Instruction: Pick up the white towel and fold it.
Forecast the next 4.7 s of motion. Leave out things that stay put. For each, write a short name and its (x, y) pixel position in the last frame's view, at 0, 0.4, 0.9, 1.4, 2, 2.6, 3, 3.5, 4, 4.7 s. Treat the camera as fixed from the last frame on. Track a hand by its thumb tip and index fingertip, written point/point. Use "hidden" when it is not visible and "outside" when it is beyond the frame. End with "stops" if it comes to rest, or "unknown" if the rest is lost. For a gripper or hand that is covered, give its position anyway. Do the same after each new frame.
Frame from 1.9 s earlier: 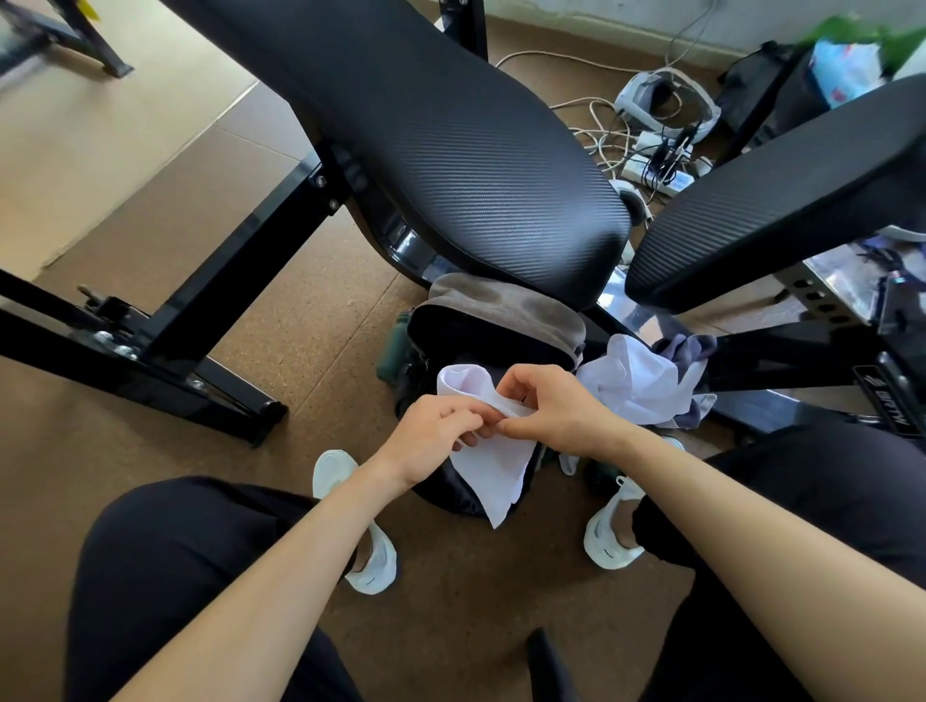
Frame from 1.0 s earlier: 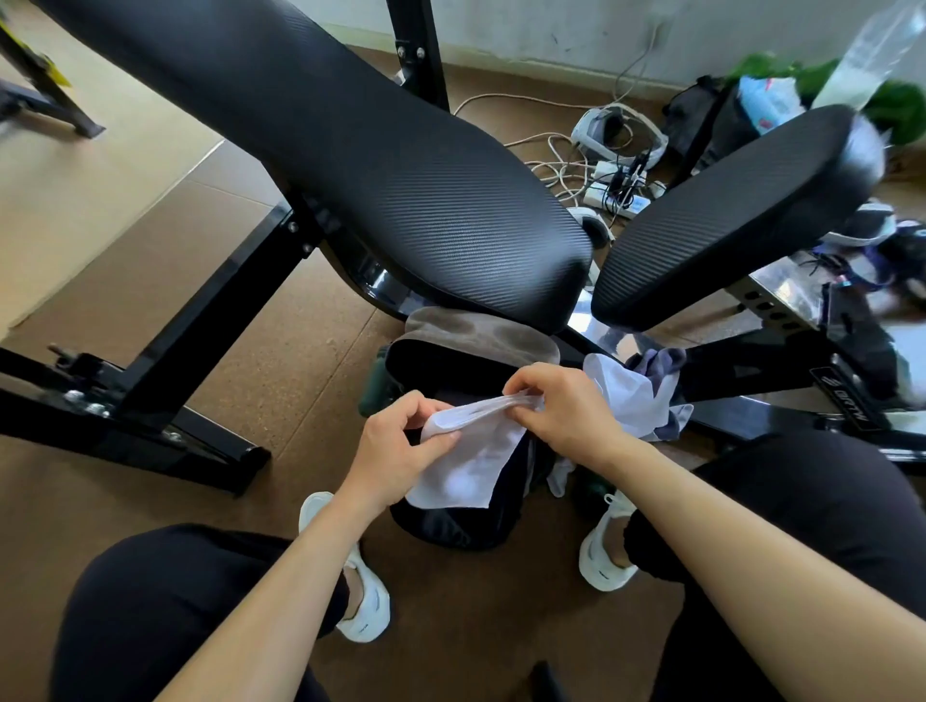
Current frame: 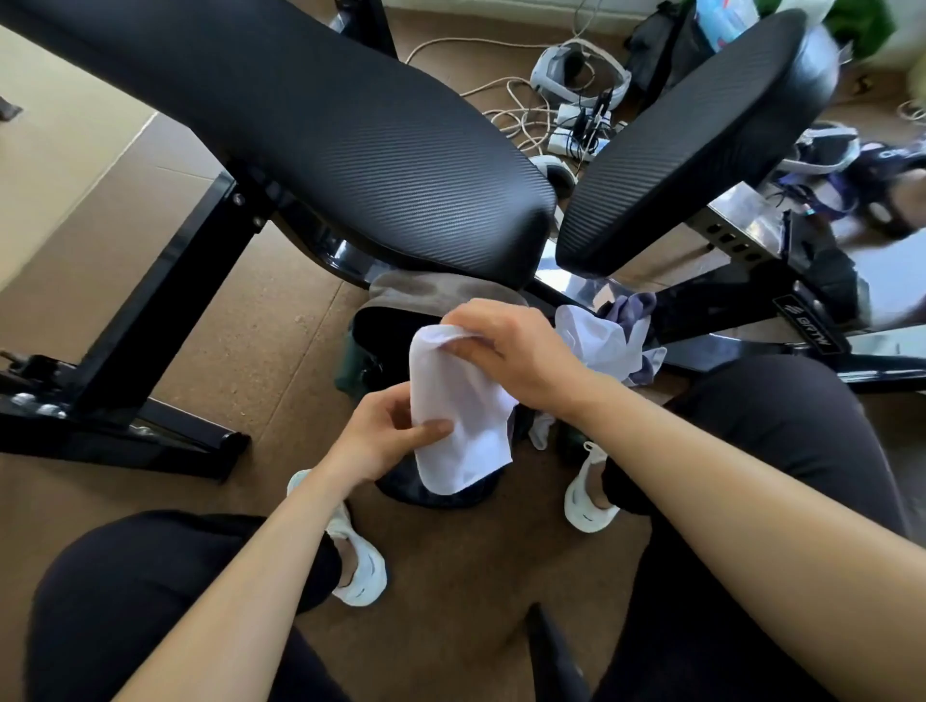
white towel: (460, 412) (477, 360) (464, 367) (430, 375) (436, 386) (451, 404) (437, 361) (443, 385) (476, 361) (489, 395)
left hand: (451, 422)/(449, 404) (431, 399)/(430, 401) (383, 389)/(388, 378) (315, 365)/(311, 381) (383, 363)/(381, 367) (408, 368)/(432, 370) (370, 337)/(405, 341) (436, 394)/(405, 359) (448, 400)/(443, 332) (507, 382)/(486, 326)
right hand: (445, 336)/(447, 334) (523, 257)/(542, 285) (571, 269)/(580, 299) (536, 293)/(545, 310) (461, 332)/(479, 347) (435, 371)/(450, 361) (465, 320)/(456, 319) (457, 349)/(470, 351) (480, 341)/(471, 356) (498, 336)/(481, 352)

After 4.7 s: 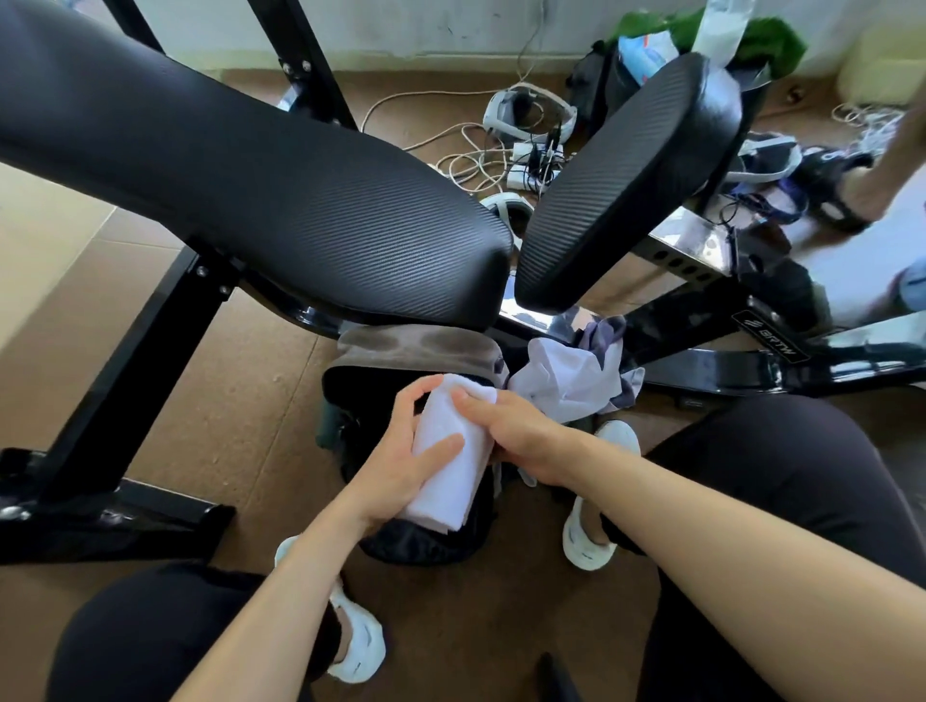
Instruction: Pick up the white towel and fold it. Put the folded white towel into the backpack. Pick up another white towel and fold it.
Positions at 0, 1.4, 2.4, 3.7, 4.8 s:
white towel: (451, 452) (419, 400) (409, 402) stops
white towel: (564, 379) (564, 379) (549, 372) (507, 398) (425, 540)
black backpack with gray flap: (383, 412) (425, 421) (408, 445) stops
left hand: (464, 439)/(442, 381) (426, 435)/(446, 416) (478, 401)/(486, 379) (474, 335)/(498, 341) (406, 494)/(387, 499)
right hand: (455, 389)/(442, 406) (439, 286)/(423, 308) (551, 390)/(548, 375) (521, 331)/(524, 302) (447, 515)/(437, 485)

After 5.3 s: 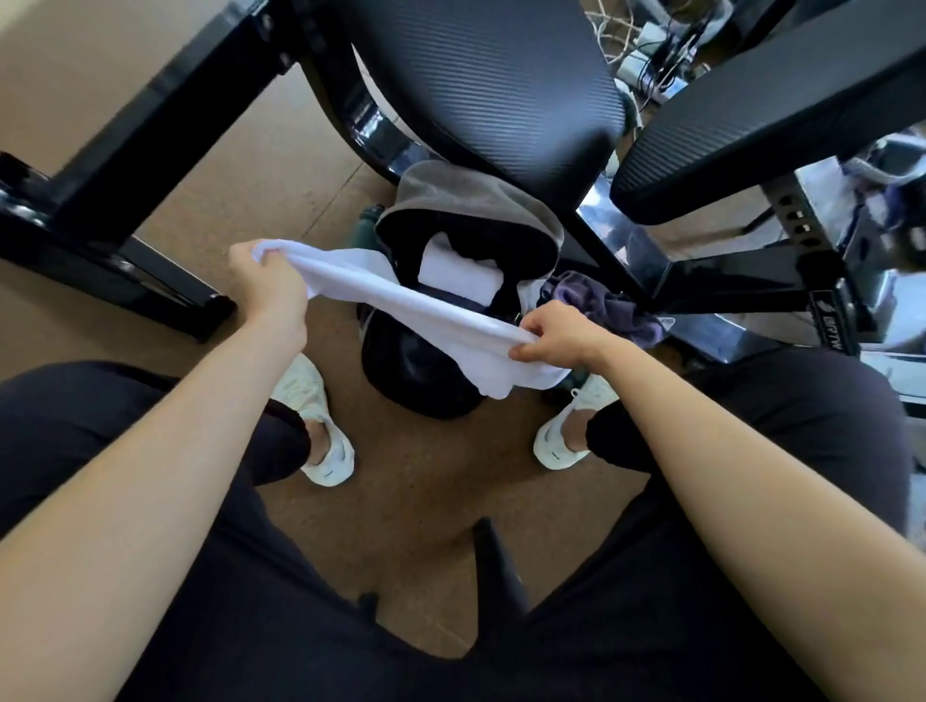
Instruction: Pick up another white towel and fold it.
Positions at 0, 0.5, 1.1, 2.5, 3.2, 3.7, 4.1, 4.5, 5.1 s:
white towel: (420, 314) (445, 314) (479, 298) (419, 314) (418, 308) (470, 288) (452, 263) (450, 294) (471, 283)
left hand: (264, 261)/(270, 249) (309, 262)/(318, 256) (463, 282)/(469, 271) (397, 273)/(425, 256) (349, 261)/(364, 236) (356, 289)/(362, 284) (331, 236)/(337, 230) (336, 245)/(336, 252) (417, 263)/(404, 279)
right hand: (515, 355)/(542, 348) (527, 287)/(554, 310) (506, 273)/(490, 277) (474, 348)/(436, 316) (519, 302)/(528, 317) (548, 241)/(559, 241) (553, 227)/(551, 224) (545, 240)/(551, 256) (508, 238)/(514, 275)

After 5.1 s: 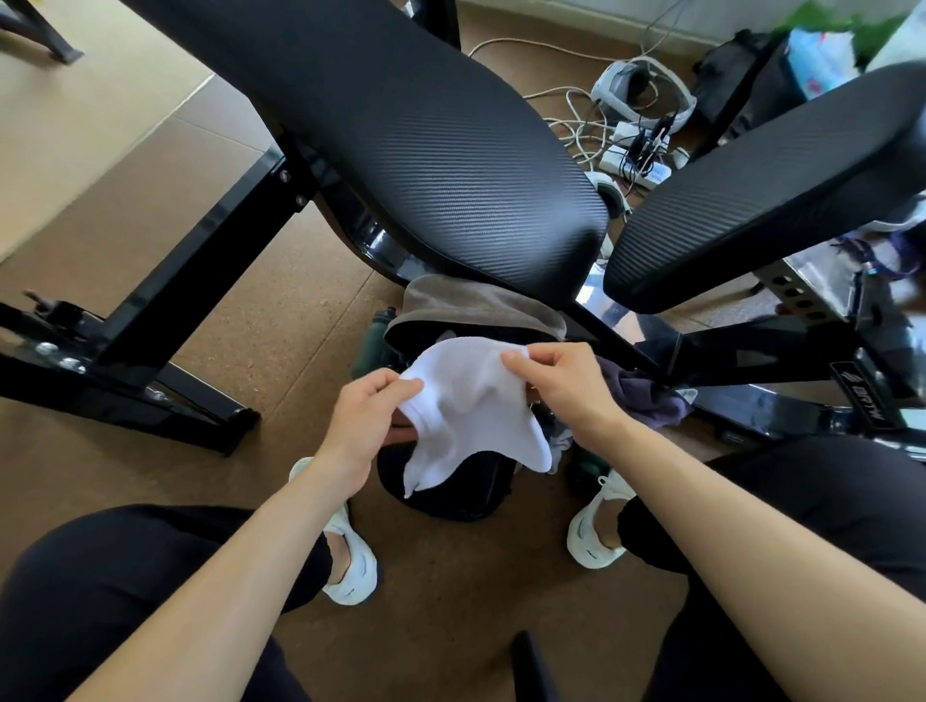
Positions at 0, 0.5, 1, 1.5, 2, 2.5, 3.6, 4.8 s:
white towel: (470, 405) (458, 414) (485, 424) (481, 414) (448, 443) (503, 391) (472, 426) (471, 406)
left hand: (419, 385)/(406, 405) (445, 387)/(463, 399) (426, 410)/(414, 346) (446, 400)/(441, 390) (460, 403)/(455, 388) (450, 450)/(442, 439) (459, 389)/(451, 396) (465, 411)/(436, 376)
right hand: (505, 352)/(516, 384) (453, 428)/(460, 397) (492, 400)/(512, 403) (518, 376)/(525, 385) (454, 400)/(464, 395) (561, 299)/(563, 324) (468, 387)/(477, 392) (494, 367)/(502, 374)

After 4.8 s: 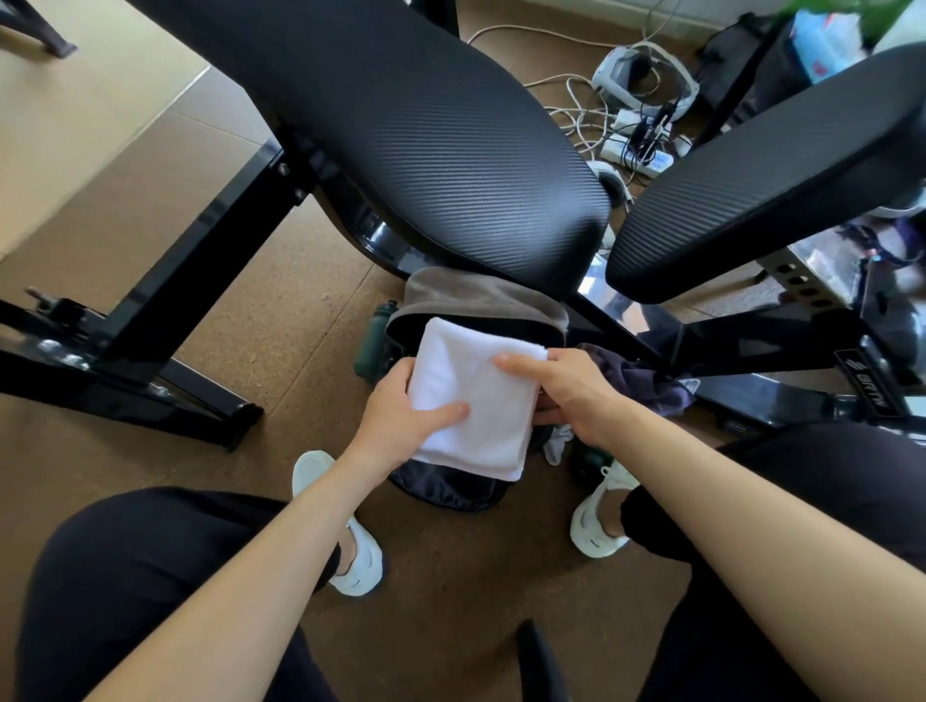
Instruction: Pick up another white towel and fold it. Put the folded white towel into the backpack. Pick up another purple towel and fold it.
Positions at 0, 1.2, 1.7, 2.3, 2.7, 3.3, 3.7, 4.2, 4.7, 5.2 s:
white towel: (475, 398) (468, 408) (450, 428) (498, 343) (487, 348) (478, 353) (468, 345) stops
purple towel: (639, 382) (639, 382) (639, 382) (639, 382) (639, 382) (639, 382) (639, 382) (679, 285) (674, 293) (738, 260)
black backpack with gray flap: (470, 326) (470, 326) (470, 326) (477, 380) (479, 364) (480, 378) stops
left hand: (468, 404)/(438, 369) (480, 395)/(448, 350) (463, 414)/(452, 356) (482, 364)/(505, 346) (476, 359)/(492, 343) (478, 377)/(492, 362) (560, 415)/(572, 392) (585, 399)/(588, 393) (586, 400)/(583, 393) (565, 372)/(573, 374)
right hand: (497, 359)/(504, 366) (490, 353)/(469, 372) (520, 351)/(521, 329) (534, 286)/(539, 270) (534, 283)/(520, 277) (551, 292)/(541, 282) (621, 314)/(614, 306) (674, 272)/(684, 271) (673, 272)/(680, 267) (672, 267)/(676, 269)

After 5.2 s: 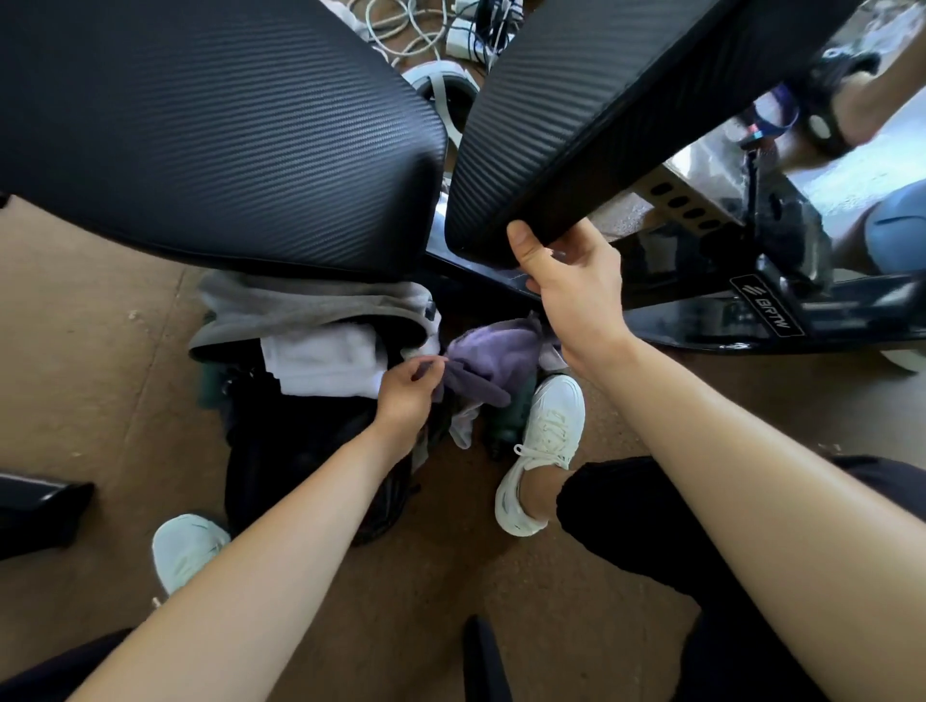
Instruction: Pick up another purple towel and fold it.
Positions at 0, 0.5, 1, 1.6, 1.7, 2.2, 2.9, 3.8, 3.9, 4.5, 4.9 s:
purple towel: (489, 362) (386, 500) outside outside outside (154, 567) (125, 533) (261, 430) (266, 430) (249, 469) (252, 416)
left hand: (435, 364)/(446, 363) (332, 386)/(356, 427) outside (140, 684)/outside (92, 696)/outside (116, 429)/(119, 464) (208, 408)/(189, 441) (227, 427)/(190, 465) (219, 424)/(183, 465) (240, 421)/(214, 436) (218, 402)/(213, 424)
right hand: (513, 222)/(523, 219) (449, 304)/(468, 297) outside (291, 549)/(320, 573) (266, 573)/(295, 572) (301, 494)/(302, 464) (198, 448)/(240, 397) (416, 266)/(393, 268) (396, 274)/(380, 282) (283, 318)/(294, 337) (327, 315)/(330, 293)

